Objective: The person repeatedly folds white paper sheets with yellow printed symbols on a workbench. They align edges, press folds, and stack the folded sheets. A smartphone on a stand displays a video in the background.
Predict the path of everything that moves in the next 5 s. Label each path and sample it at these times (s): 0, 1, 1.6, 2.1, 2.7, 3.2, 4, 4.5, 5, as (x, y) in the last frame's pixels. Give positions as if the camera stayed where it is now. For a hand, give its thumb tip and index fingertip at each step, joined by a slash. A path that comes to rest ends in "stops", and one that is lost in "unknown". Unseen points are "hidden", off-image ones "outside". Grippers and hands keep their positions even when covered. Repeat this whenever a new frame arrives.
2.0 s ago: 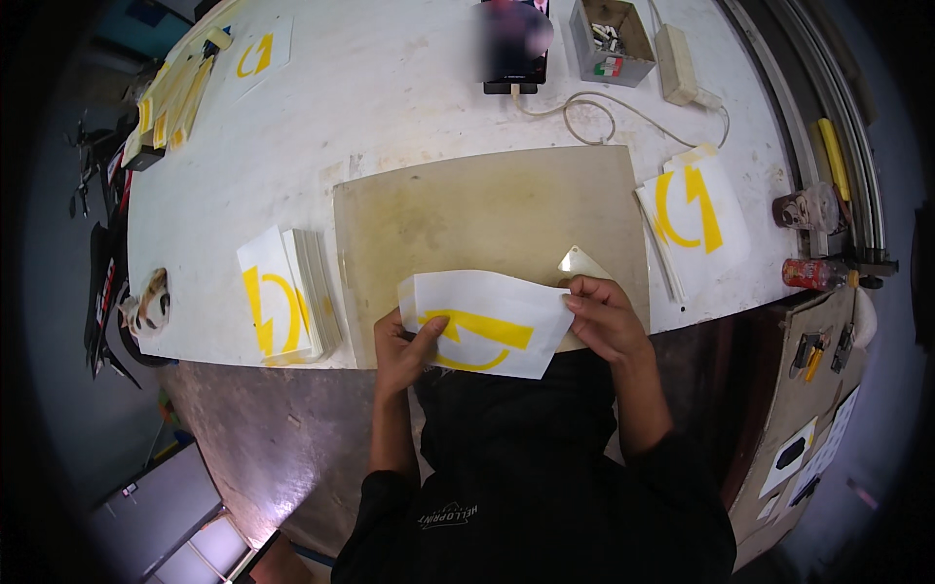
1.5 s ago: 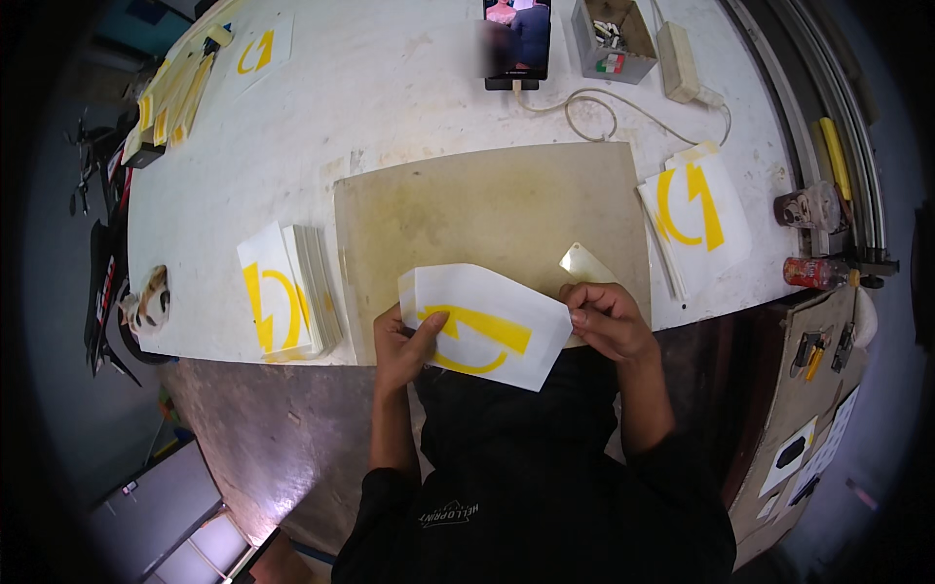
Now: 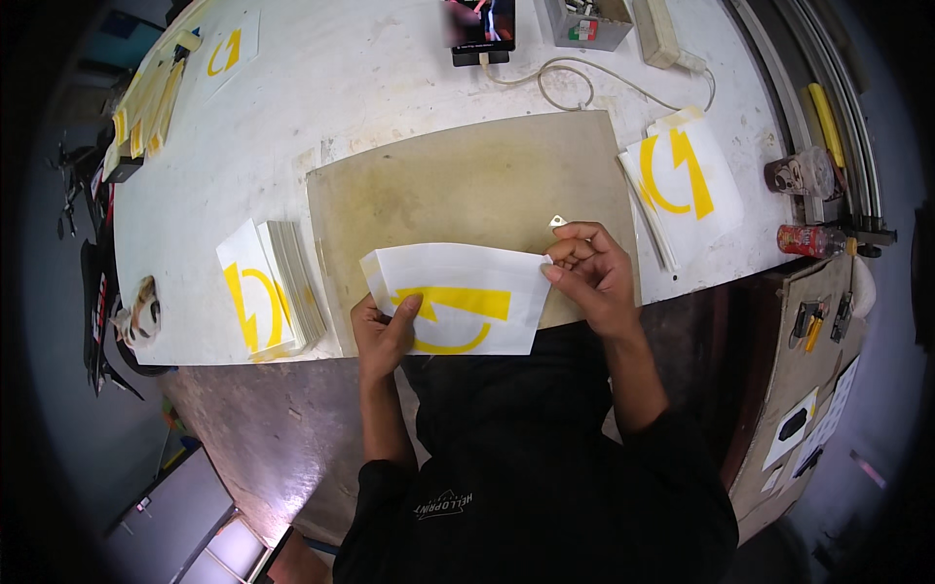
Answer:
white paper sheet with yellow symbol: (459, 299) (465, 304) (465, 296) (462, 298) (461, 298) (461, 295) (481, 285) (483, 282) (495, 295)
right hand: (551, 269)/(553, 235) (552, 260)/(558, 231) (561, 245)/(566, 217) (549, 256)/(545, 218) (554, 243)/(554, 210) (553, 239)/(560, 199) (557, 281)/(562, 276) (549, 279)/(556, 273) (549, 297)/(543, 275)

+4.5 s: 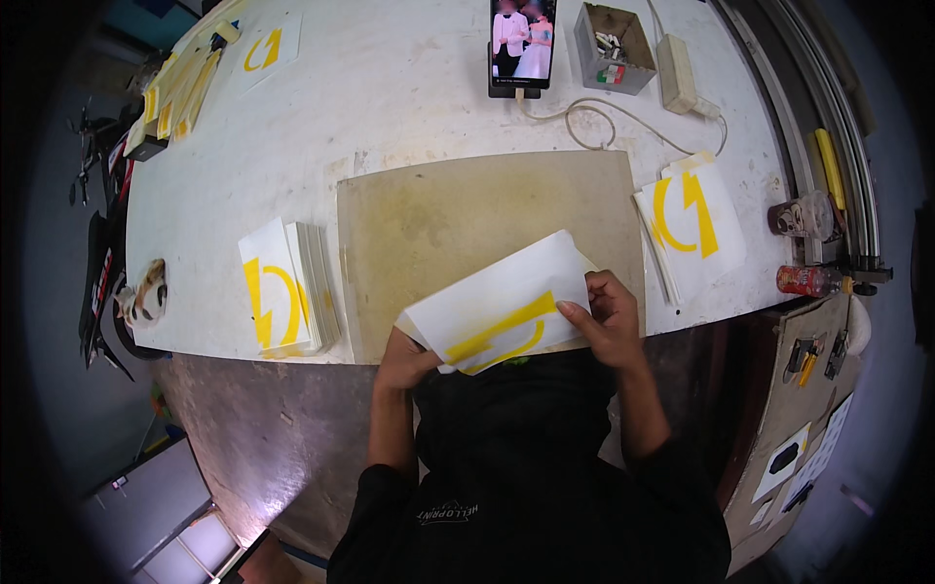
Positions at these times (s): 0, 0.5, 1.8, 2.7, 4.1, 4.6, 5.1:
white paper sheet with yellow symbol: (500, 304) (510, 317) (517, 351) (517, 349) (520, 354) (526, 359) (517, 342)
left hand: (453, 343)/(454, 314) (462, 342)/(463, 310) (473, 349)/(481, 325) (474, 340)/(479, 324) (479, 356)/(487, 335) (481, 357)/(490, 336) (473, 350)/(478, 326)
right hand: (562, 305)/(569, 300) (561, 322)/(557, 301) (546, 350)/(543, 322) (552, 355)/(544, 331) (555, 363)/(549, 340) (559, 369)/(549, 341) (550, 351)/(544, 329)

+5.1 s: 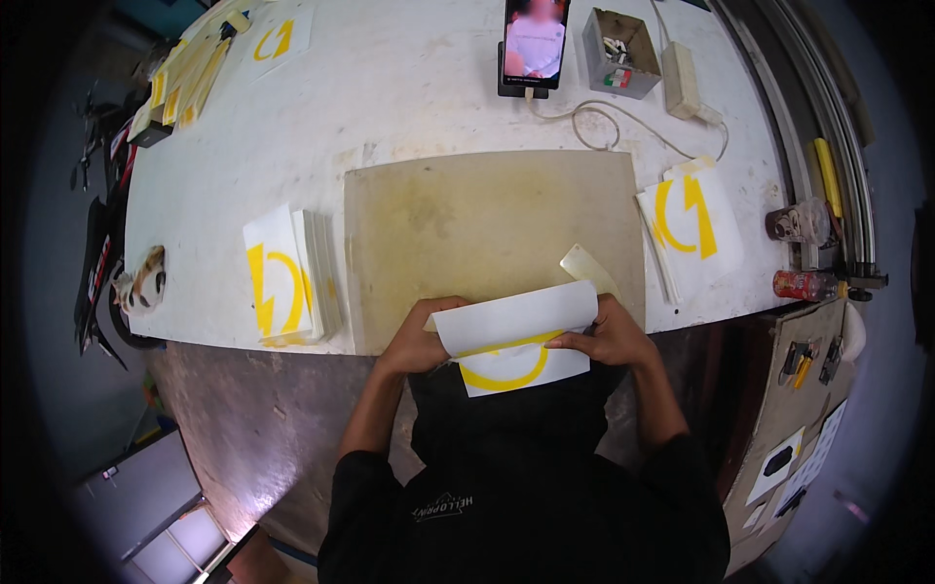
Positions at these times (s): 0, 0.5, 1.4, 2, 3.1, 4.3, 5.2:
white paper sheet with yellow symbol: (519, 336) (523, 343) (518, 326) (519, 328) (525, 326) (524, 367) (522, 363)
left hand: (475, 342)/(480, 319) (478, 345)/(485, 323) (485, 342)/(480, 311) (484, 334)/(479, 302) (468, 335)/(463, 316) (464, 411)/(466, 414) (454, 412)/(462, 409)
right hand: (551, 345)/(546, 323) (557, 368)/(549, 329) (560, 347)/(553, 320) (562, 349)/(554, 324) (575, 356)/(573, 338) (618, 348)/(616, 325) (604, 336)/(616, 288)

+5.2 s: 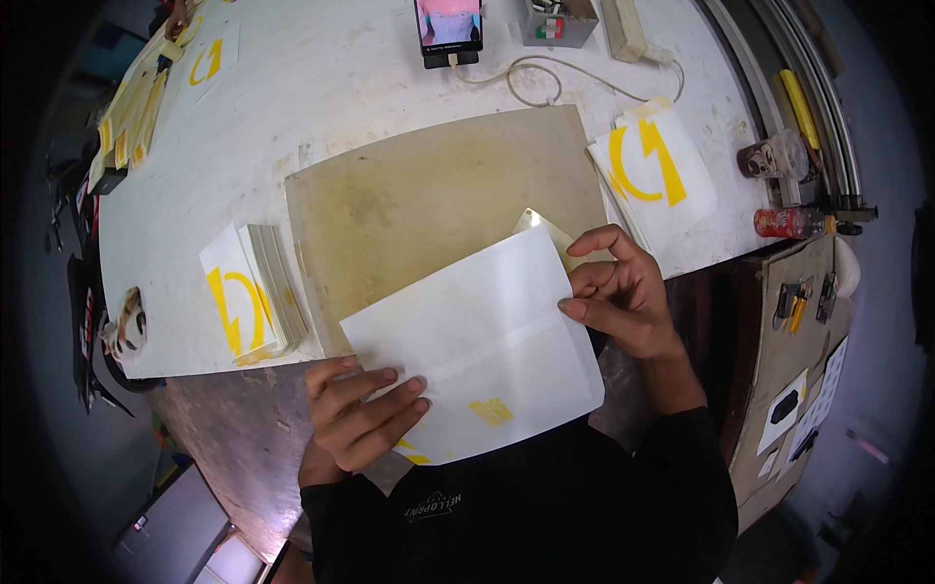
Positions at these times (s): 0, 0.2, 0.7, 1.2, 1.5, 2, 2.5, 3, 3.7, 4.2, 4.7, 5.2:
white paper sheet with yellow symbol: (476, 347) (474, 345) (489, 334) (460, 297) (470, 248) (458, 247) (468, 228) (440, 212) (439, 210) (439, 213) (445, 211) (452, 217)
left hand: (416, 408)/(422, 404) (415, 408)/(420, 404) (409, 406)/(416, 406) (393, 283)/(388, 255) (402, 254)/(386, 231) (412, 264)/(402, 242) (375, 221)/(425, 187) (414, 249)/(358, 220) (444, 268)/(443, 243) (464, 307)/(440, 256) (433, 314)/(414, 271) (431, 310)/(418, 274)
right hand: (565, 305)/(570, 251) (564, 305)/(569, 251) (563, 288)/(578, 243) (561, 281)/(550, 247) (536, 238)/(516, 232) (522, 214)/(499, 229) (531, 250)/(510, 229) (499, 227)/(500, 219) (489, 259)/(481, 241) (465, 304)/(459, 262) (464, 304)/(463, 260) (511, 312)/(510, 283)

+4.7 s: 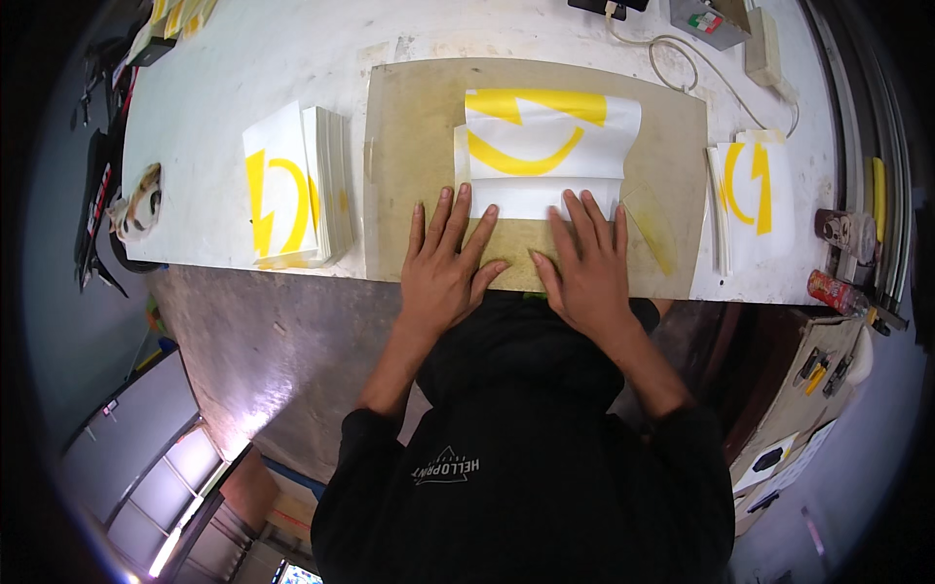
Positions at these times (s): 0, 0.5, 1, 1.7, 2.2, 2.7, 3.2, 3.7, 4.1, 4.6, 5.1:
white paper sheet with yellow symbol: (545, 155) (551, 163) (558, 164) (554, 164) (553, 166) (549, 166) (549, 164) (516, 151) (522, 168) stops
left hand: (498, 259)/(494, 207) (497, 254)/(496, 212) (521, 272)/(516, 228) (517, 267)/(511, 233) (513, 236)/(476, 136) (503, 251)/(482, 105) (509, 243)/(495, 103) (488, 195)/(483, 153) (494, 230)/(499, 198) (496, 238)/(497, 207) (498, 237)/(495, 208)
right hand: (536, 258)/(550, 212) (587, 283)/(598, 253) (513, 195)/(512, 141) (500, 193)/(498, 128) (496, 201)/(494, 116) (566, 172)/(623, 98) (585, 272)/(619, 217) (554, 191)/(542, 153) (556, 226)/(555, 198) (554, 240)/(558, 206) (556, 239)/(558, 207)

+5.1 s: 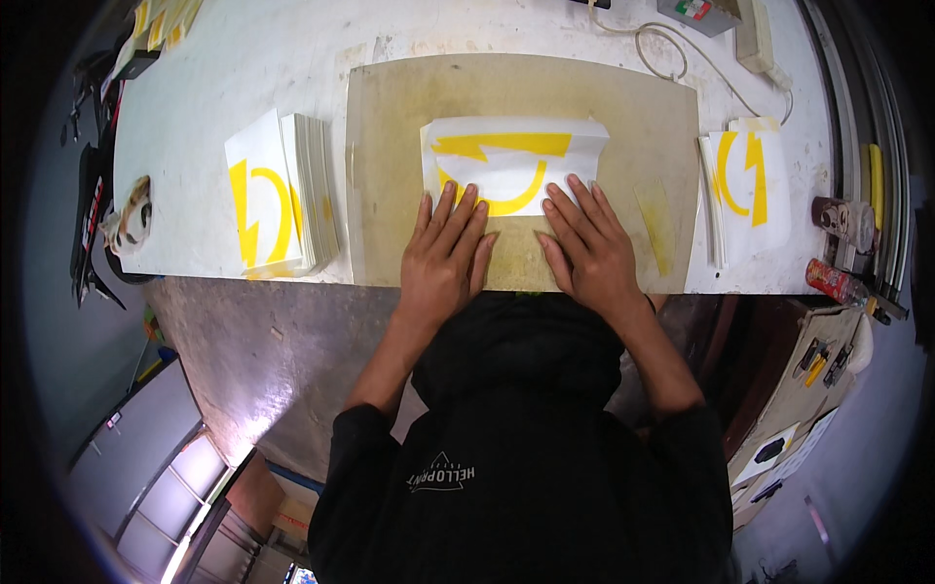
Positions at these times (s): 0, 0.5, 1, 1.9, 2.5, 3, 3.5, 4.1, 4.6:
white paper sheet with yellow symbol: (511, 168) (512, 167) (512, 168) (537, 184) (538, 188) (540, 182) (538, 179) (544, 189) (551, 189)
clear plastic creasing tool: (653, 229) (653, 229) (653, 229) (653, 229) (653, 229) (665, 237) (540, 171) (509, 235) (486, 283)
left hand: (487, 238)/(483, 209) (488, 210)/(487, 187) (444, 219)/(444, 197) (527, 236)/(535, 206) (534, 226)/(505, 147) (533, 225)/(495, 156) (535, 224)/(495, 154) (524, 97)/(564, 124) (534, 176)/(551, 148)
right hand: (547, 238)/(548, 206) (529, 212)/(533, 188) (492, 218)/(484, 196) (550, 150)/(552, 140) (554, 201)/(578, 149) (651, 241)/(668, 237) (546, 201)/(551, 177) (558, 184)/(558, 167) (516, 300)/(508, 284)

